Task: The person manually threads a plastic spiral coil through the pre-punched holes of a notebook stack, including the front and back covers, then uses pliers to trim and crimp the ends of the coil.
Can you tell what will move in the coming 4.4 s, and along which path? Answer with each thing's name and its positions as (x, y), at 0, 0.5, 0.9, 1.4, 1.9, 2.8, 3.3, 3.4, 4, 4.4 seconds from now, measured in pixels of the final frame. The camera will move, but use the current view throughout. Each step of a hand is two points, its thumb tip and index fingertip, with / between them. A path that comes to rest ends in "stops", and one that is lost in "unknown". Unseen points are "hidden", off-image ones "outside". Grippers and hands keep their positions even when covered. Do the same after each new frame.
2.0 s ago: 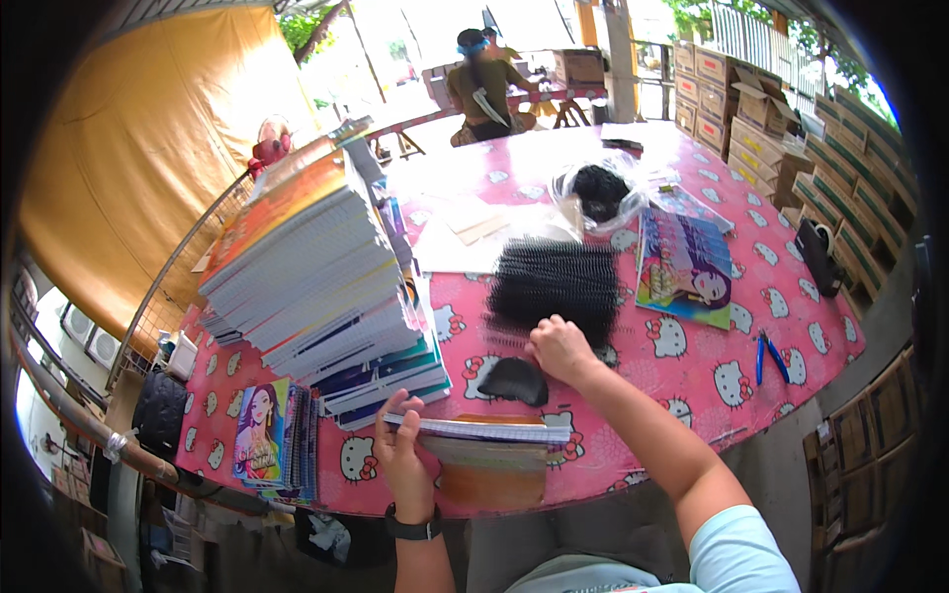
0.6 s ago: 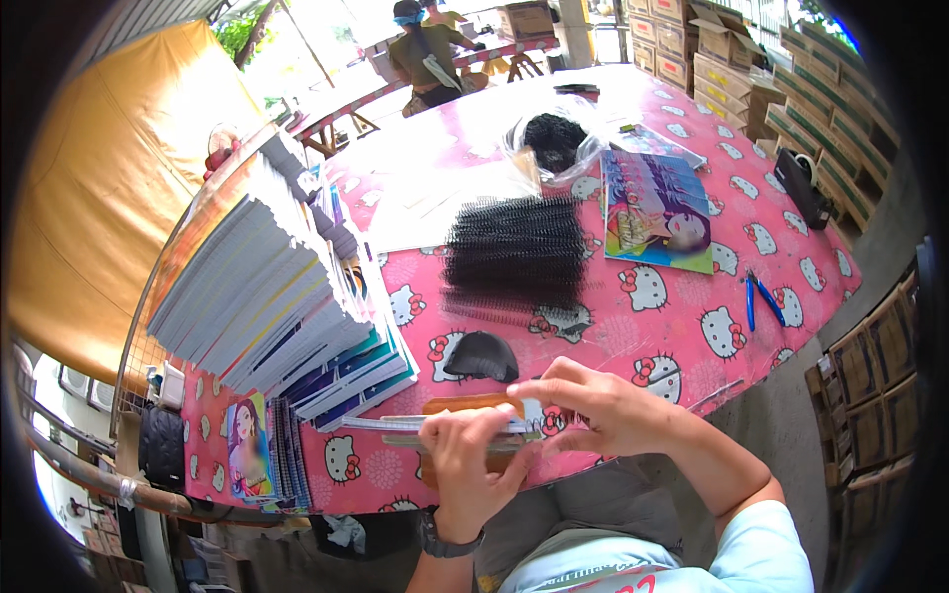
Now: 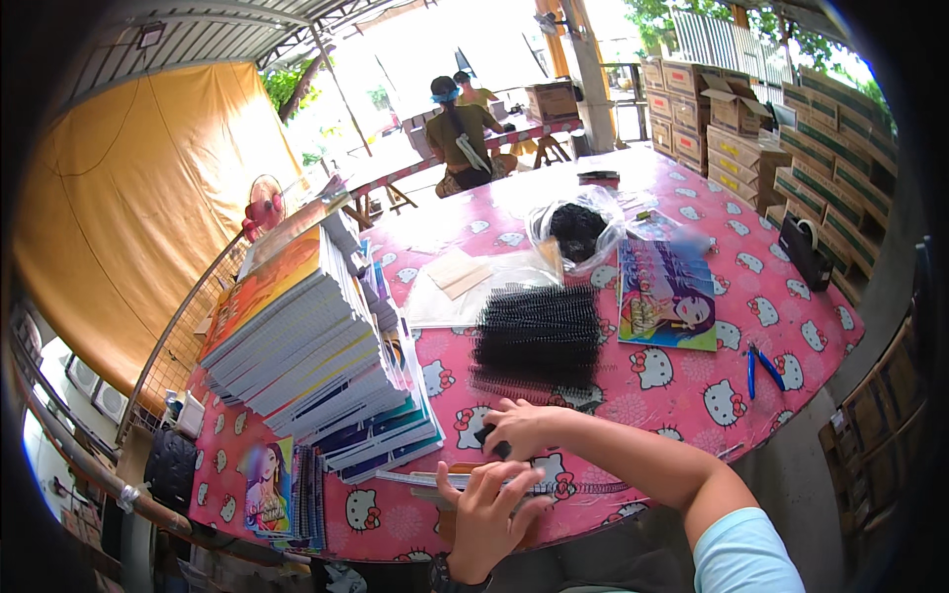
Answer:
black curved rubber pad: (495, 440) (550, 443) (573, 436) (553, 449) (523, 458) (481, 444) (450, 451) (472, 434) (503, 438) (503, 438)
notebook with colorful girl cover: (463, 482) (455, 480) (454, 480) (445, 487) (444, 487) (463, 485) (467, 482) (471, 479) (459, 491) (459, 506)
black spiral coil: (590, 488) (593, 487) (586, 477) (565, 483) (578, 480) (537, 472) (512, 469) (510, 466) (487, 479) (491, 491)
left hand: (547, 490)/(539, 476) (549, 485)/(541, 470) (525, 491)/(498, 463) (507, 489)/(464, 455) (451, 480)/(376, 462) (453, 477)/(398, 454) (451, 479)/(397, 456) (443, 478)/(400, 456) (481, 489)/(467, 470) (484, 496)/(472, 482)
right hand: (514, 466)/(491, 452) (558, 467)/(543, 428) (587, 460)/(567, 445) (548, 457)/(538, 445) (526, 458)/(512, 448) (485, 447)/(473, 441) (465, 452)/(460, 446) (480, 453)/(479, 429) (510, 497)/(484, 468) (491, 505)/(482, 482)

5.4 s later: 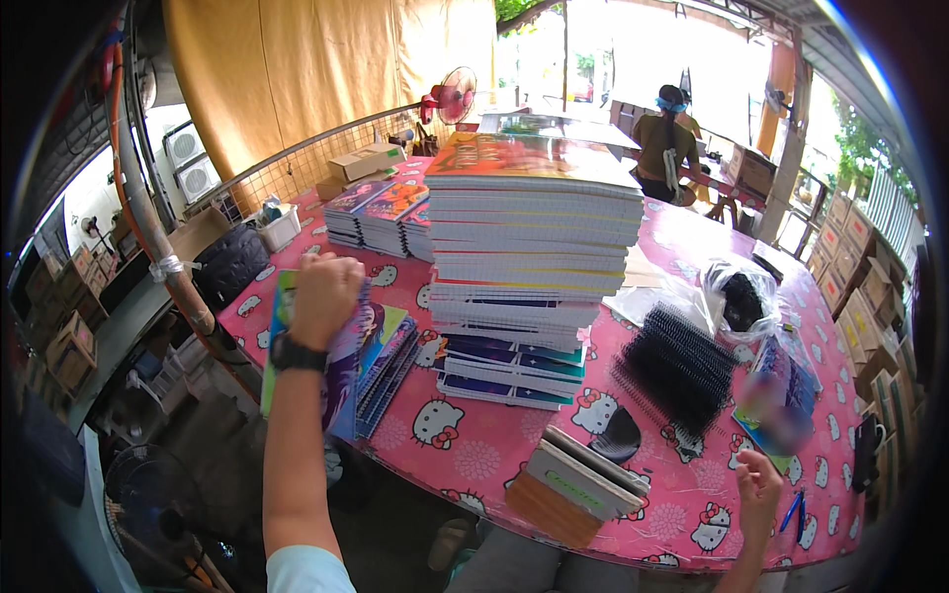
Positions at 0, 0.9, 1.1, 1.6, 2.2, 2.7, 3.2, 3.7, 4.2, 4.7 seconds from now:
notebook with colorful girl cover: (317, 353) (359, 340) stops
notebook with colorful girl cover: (771, 412) (769, 424) (781, 428) (670, 444) (582, 442) (580, 456) (632, 459) (640, 460) (630, 464) (620, 458)
black spiral coil: hidden hidden hidden hidden (670, 402) (654, 423) (735, 496) (721, 506) (718, 514) (720, 519)
left hand: (356, 269)/(350, 267) (497, 432)/(493, 411) (560, 460)/(558, 436) (574, 411)/(569, 397) (503, 415)/(505, 389) (528, 399)/(531, 392) (659, 523)/(659, 471) (649, 507)/(657, 487) (642, 507)/(651, 497) (652, 504)/(659, 497)
right hand: (742, 466)/(742, 456) (781, 453)/(789, 458) (796, 453)/(803, 456) (693, 502)/(717, 493) (640, 514)/(646, 498) (648, 434)/(651, 428) (712, 499)/(714, 469) (672, 510)/(680, 487) (675, 517)/(671, 499) (672, 518)/(678, 499)

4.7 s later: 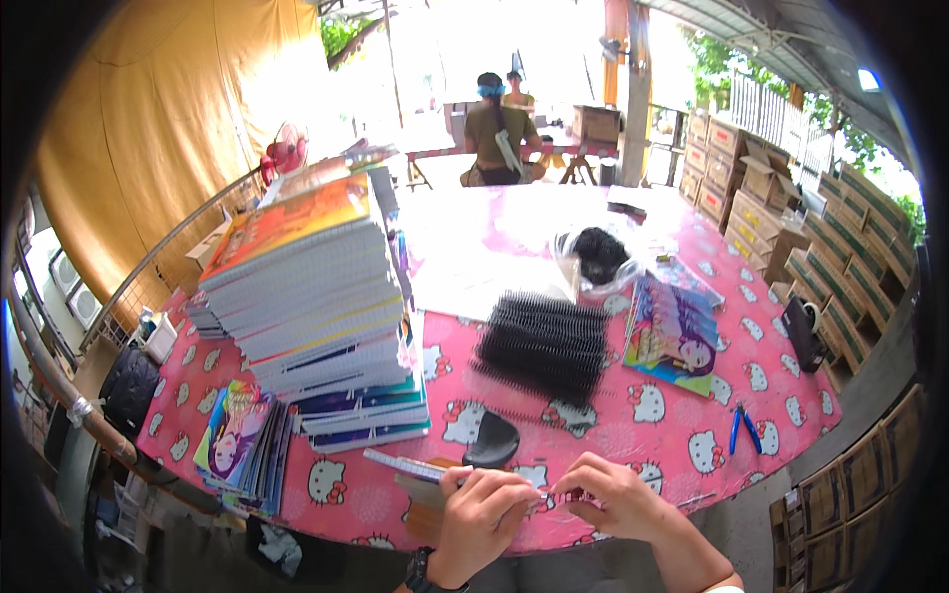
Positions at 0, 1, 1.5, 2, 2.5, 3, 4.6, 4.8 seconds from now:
black curved rubber pad: (492, 440) (530, 446) (553, 463) (541, 476) (533, 471) (578, 482) (523, 462) (521, 478)
notebook with colorful girl cover: (449, 477) (457, 475) (455, 474) (451, 476) (458, 472) (463, 477) (478, 469) (467, 474)
black spiral coil: (601, 501) (605, 508) (605, 518) (579, 526) (585, 517) (564, 520) (579, 500) (548, 511)
left hand: (533, 500)/(535, 493) (539, 500)/(537, 495) (538, 498)/(537, 476) (499, 500)/(486, 475) (506, 501)/(496, 482) (514, 507)/(504, 484) (472, 472)/(391, 425) (468, 474)/(407, 428)
right hand: (566, 504)/(559, 487) (519, 479)/(515, 438) (561, 471)/(540, 457) (582, 455)/(555, 457) (567, 494)/(555, 472) (580, 512)/(571, 492) (547, 473)/(522, 453) (537, 486)/(514, 467)

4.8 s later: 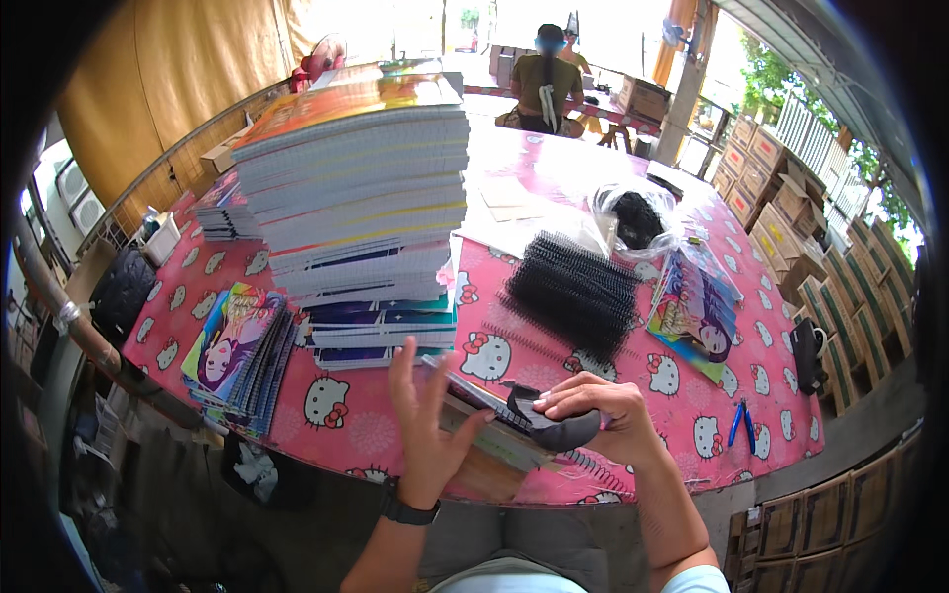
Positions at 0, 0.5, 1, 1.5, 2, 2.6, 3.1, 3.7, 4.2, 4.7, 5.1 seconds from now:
black curved rubber pad: (555, 423) (523, 384) (497, 354) (508, 377) stops
notebook with colorful girl cover: (492, 411) (520, 407) (525, 409) (537, 418) (538, 426) (440, 386) (240, 328) (227, 332) stops
notebook with colorful girl cover: (692, 328) (692, 328) (692, 328) (692, 328) (692, 328) (692, 328) (692, 328) (687, 329) (713, 317) (513, 404) (450, 397)
black spiral coil: (581, 463) (576, 432) (546, 412) (541, 412) (556, 425) (421, 375) (269, 338) hidden hidden hidden hidden
left hand: (491, 411)/(438, 349) (497, 405)/(425, 343) (491, 403)/(426, 344) (464, 386)/(452, 359) (540, 433)/(535, 408) (319, 400)/(309, 378) (195, 357)/(191, 365) (228, 383)/(199, 372) (376, 396)/(313, 354) (443, 390)/(422, 373) (383, 384)/(371, 354)
right hand: (564, 434)/(550, 409) (548, 395)/(521, 374) (523, 367)/(503, 344) (563, 403)/(537, 365) (551, 444)/(560, 421) (675, 400)/(695, 325) (642, 389)/(642, 383) (719, 353)/(733, 359) (743, 342)/(751, 340) (582, 433)/(586, 416) (569, 438)/(565, 421)

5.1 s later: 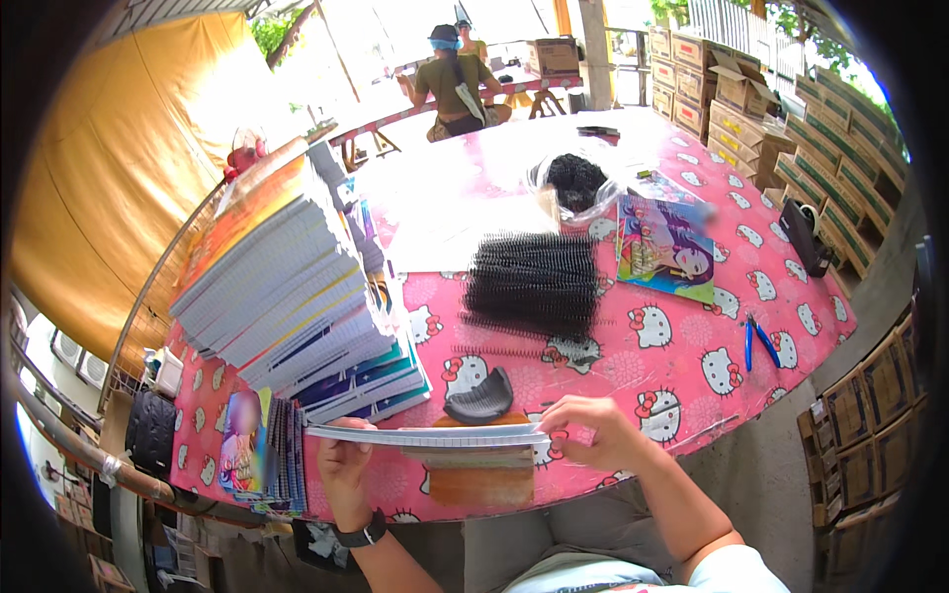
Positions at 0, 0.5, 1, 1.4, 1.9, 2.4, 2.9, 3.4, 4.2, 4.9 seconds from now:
black curved rubber pad: (480, 397) (480, 397) (480, 397) (480, 397) (480, 397) (480, 397) (480, 397) (480, 397) (482, 396) (540, 403)
notebook with colorful girl cover: (430, 434) (440, 436) (459, 435) (458, 438) (457, 432) (454, 433) (456, 436) (457, 442) (458, 446) (455, 438)
black spiral coil: (507, 351) (516, 347) (700, 329) (793, 356) (695, 395) (629, 407) (602, 423) (598, 428) (603, 452) (597, 461)
left hand: (369, 442)/(353, 418) (364, 427)/(360, 411) (383, 424)/(375, 401) (389, 429)/(334, 408) (565, 426)/(540, 404) (528, 439)/(527, 420) (530, 441)/(529, 430) (533, 443)/(529, 431) (544, 455)/(548, 441) (559, 450)/(544, 429)
right hand: (559, 435)/(546, 421) (525, 363)/(524, 342) (678, 339)/(671, 305) (795, 346)/(778, 319) (682, 372)/(672, 339) (596, 415)/(583, 388) (565, 423)/(554, 416) (573, 431)/(557, 420) (495, 386)/(488, 354) (539, 422)/(539, 378)

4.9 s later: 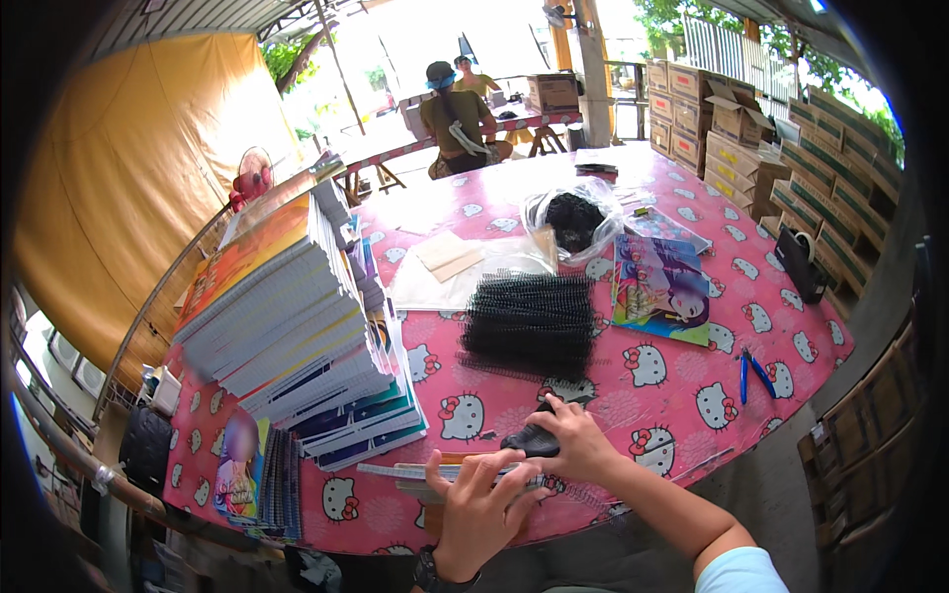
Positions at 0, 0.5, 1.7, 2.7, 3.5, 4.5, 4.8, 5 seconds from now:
black curved rubber pad: (532, 440) (556, 431) (499, 453) (484, 435) (522, 436) (470, 417) (468, 426) (459, 421)
notebook with colorful girl cover: (448, 474) (459, 469) (451, 464) (481, 452) (482, 466) (492, 457) stops
black spiral coil: (586, 497) (587, 463) (559, 466) (552, 451) (529, 472) (517, 457) (513, 455) (508, 454)
left hand: (550, 486)/(535, 466) (520, 477)/(499, 462) (510, 474)/(450, 418) (457, 467)/(373, 440) (477, 466)/(472, 458) (445, 462)/(390, 434) stops
right hand: (531, 459)/(531, 416) (576, 438)/(556, 430) (521, 451)/(501, 447) (495, 446)/(484, 431) (559, 482)/(524, 418) (481, 420)/(477, 419) (467, 427)/(457, 431) (454, 424)/(451, 425)

